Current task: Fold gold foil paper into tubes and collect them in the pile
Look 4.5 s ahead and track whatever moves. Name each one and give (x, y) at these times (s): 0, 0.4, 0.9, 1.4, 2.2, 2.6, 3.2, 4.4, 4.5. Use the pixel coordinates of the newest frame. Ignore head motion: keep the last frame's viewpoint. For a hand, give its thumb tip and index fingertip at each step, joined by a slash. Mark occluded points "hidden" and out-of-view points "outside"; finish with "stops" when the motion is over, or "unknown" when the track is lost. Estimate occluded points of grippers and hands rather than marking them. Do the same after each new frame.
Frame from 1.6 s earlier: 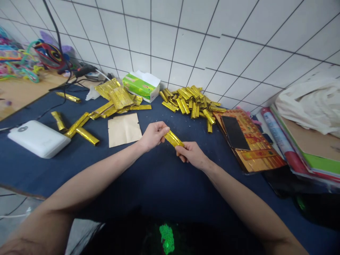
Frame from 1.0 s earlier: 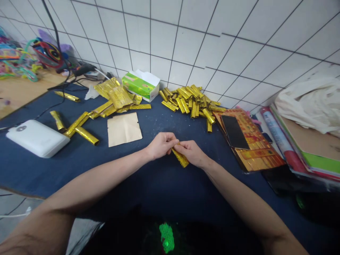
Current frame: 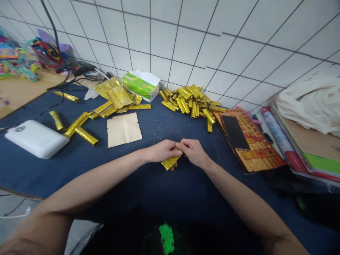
gold foil paper: (172, 160) (183, 145) (170, 132) (173, 142) (174, 134) (178, 159) (171, 148) (175, 149) (174, 159)
left hand: (184, 154)/(180, 155) (182, 148)/(178, 155) (160, 123)/(161, 128) (169, 131)/(168, 137) (176, 132)/(171, 141) (179, 160)/(173, 164) (175, 146)/(171, 147) (179, 147)/(174, 147) (178, 153)/(175, 153)
right hand: (176, 143)/(183, 152) (186, 134)/(190, 144) (178, 145)/(182, 153) (177, 142)/(182, 153) (178, 143)/(179, 151) (177, 144)/(181, 152) (175, 146)/(179, 153) (177, 143)/(178, 147) (176, 144)/(179, 150)

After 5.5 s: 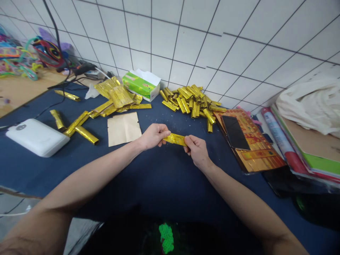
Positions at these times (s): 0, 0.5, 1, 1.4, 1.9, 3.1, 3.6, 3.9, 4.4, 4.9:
left hand: (172, 133)/(167, 137) (174, 134)/(174, 129) (172, 134)/(172, 133) (168, 134)/(167, 130) (167, 133)/(162, 129) (163, 137)/(163, 137) (164, 135)/(163, 134) (164, 134)/(163, 134) (174, 153)/(172, 141) (175, 155)/(171, 140)
right hand: (185, 136)/(187, 150) (188, 133)/(186, 140) (185, 135)/(183, 140) (180, 145)/(178, 144) (177, 145)/(176, 146) (181, 140)/(179, 141) stops

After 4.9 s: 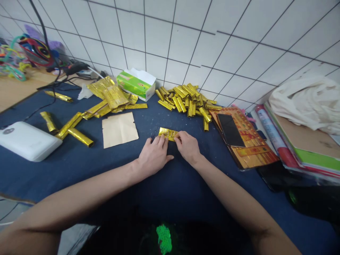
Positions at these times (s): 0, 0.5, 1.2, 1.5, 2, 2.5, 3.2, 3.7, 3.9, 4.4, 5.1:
gold foil paper: (168, 135) (169, 134) (169, 134) (169, 134) (170, 135) (171, 139) (171, 139) (169, 142) (170, 146) (174, 149) (169, 149)
left hand: (173, 155)/(168, 139) (173, 155)/(168, 140) (172, 157)/(165, 139) (171, 157)/(164, 139) (170, 156)/(165, 138) (165, 148)/(167, 137) (167, 152)/(168, 137) (164, 148)/(168, 140) (164, 149)/(171, 142) (166, 150)/(171, 143) (165, 145)/(164, 148)
right hand: (177, 137)/(176, 139) (174, 144)/(174, 141) (173, 145)/(175, 143) (175, 144)/(175, 141) (173, 146)/(175, 147) (165, 157)/(169, 155) (169, 157)/(170, 152) (167, 152)/(168, 160) (179, 135)/(177, 134) (177, 140)/(178, 142) (173, 142)/(175, 147)

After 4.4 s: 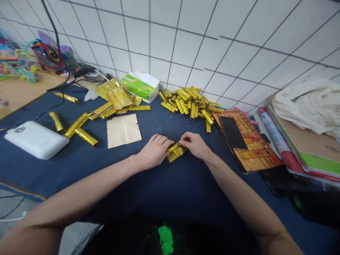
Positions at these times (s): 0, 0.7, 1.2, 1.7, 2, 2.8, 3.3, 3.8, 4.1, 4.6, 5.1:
gold foil paper: (176, 151) (172, 150) (173, 148) (172, 152) (171, 152) (171, 143) (172, 143) (172, 142) stops
left hand: (168, 151)/(174, 144) (167, 146)/(167, 149) (169, 143)/(167, 146) (170, 148)/(168, 150) (168, 146)/(167, 149) (165, 141)/(165, 142) (167, 147)/(164, 147) (165, 146)/(163, 147) (165, 143)/(163, 145) (164, 142)/(163, 144) (164, 140)/(164, 141)
right hand: (179, 142)/(181, 143) (176, 143)/(177, 149) (177, 141)/(178, 147) (175, 144)/(176, 150) (175, 145)/(176, 150) (177, 141)/(176, 141) (177, 148)/(177, 147) (177, 147)/(178, 148) (178, 146)/(177, 147) stops

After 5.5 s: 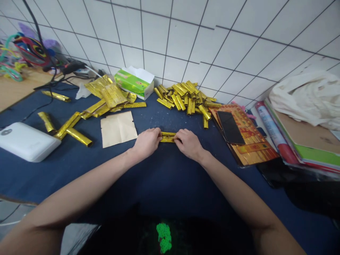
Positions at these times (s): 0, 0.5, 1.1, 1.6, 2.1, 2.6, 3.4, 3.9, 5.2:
left hand: (159, 137)/(159, 138) (160, 138)/(161, 131) (161, 138)/(162, 138) (160, 138)/(162, 139) (161, 134)/(161, 137) (161, 140)/(164, 138) (161, 142)/(164, 140) (168, 154)/(166, 136) (169, 162)/(164, 137)
right hand: (176, 139)/(175, 142) (176, 139)/(176, 142) (174, 146)/(175, 143) (174, 146)/(171, 141) (175, 145)/(171, 138) (174, 145)/(171, 139) (179, 144)/(175, 140) (168, 159)/(172, 139) (170, 160)/(172, 140)

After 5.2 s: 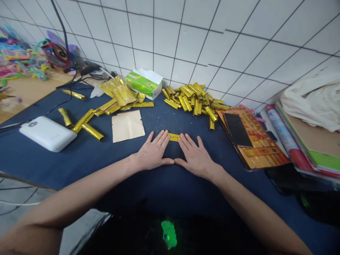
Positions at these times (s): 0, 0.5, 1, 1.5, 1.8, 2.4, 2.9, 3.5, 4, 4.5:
gold foil paper: (174, 137) (173, 137) (175, 137) (175, 137) (175, 135) (175, 136) (175, 135) (178, 126) (178, 130) (177, 139)
left hand: (174, 161)/(170, 137) (182, 169)/(177, 140) (169, 146)/(172, 140) (168, 138)/(166, 140) (167, 133)/(168, 136) (168, 137)/(168, 135) (174, 131)/(171, 130) (185, 133)/(180, 134) (187, 126)/(178, 129) (187, 129)/(180, 133)
right hand: (175, 159)/(178, 140) (175, 159)/(178, 139) (182, 146)/(178, 141) (181, 138)/(179, 141) (181, 135)/(180, 139) (181, 135)/(182, 137) (174, 143)/(178, 151) (177, 135)/(181, 148) (174, 139)/(178, 151) (176, 137)/(172, 148)

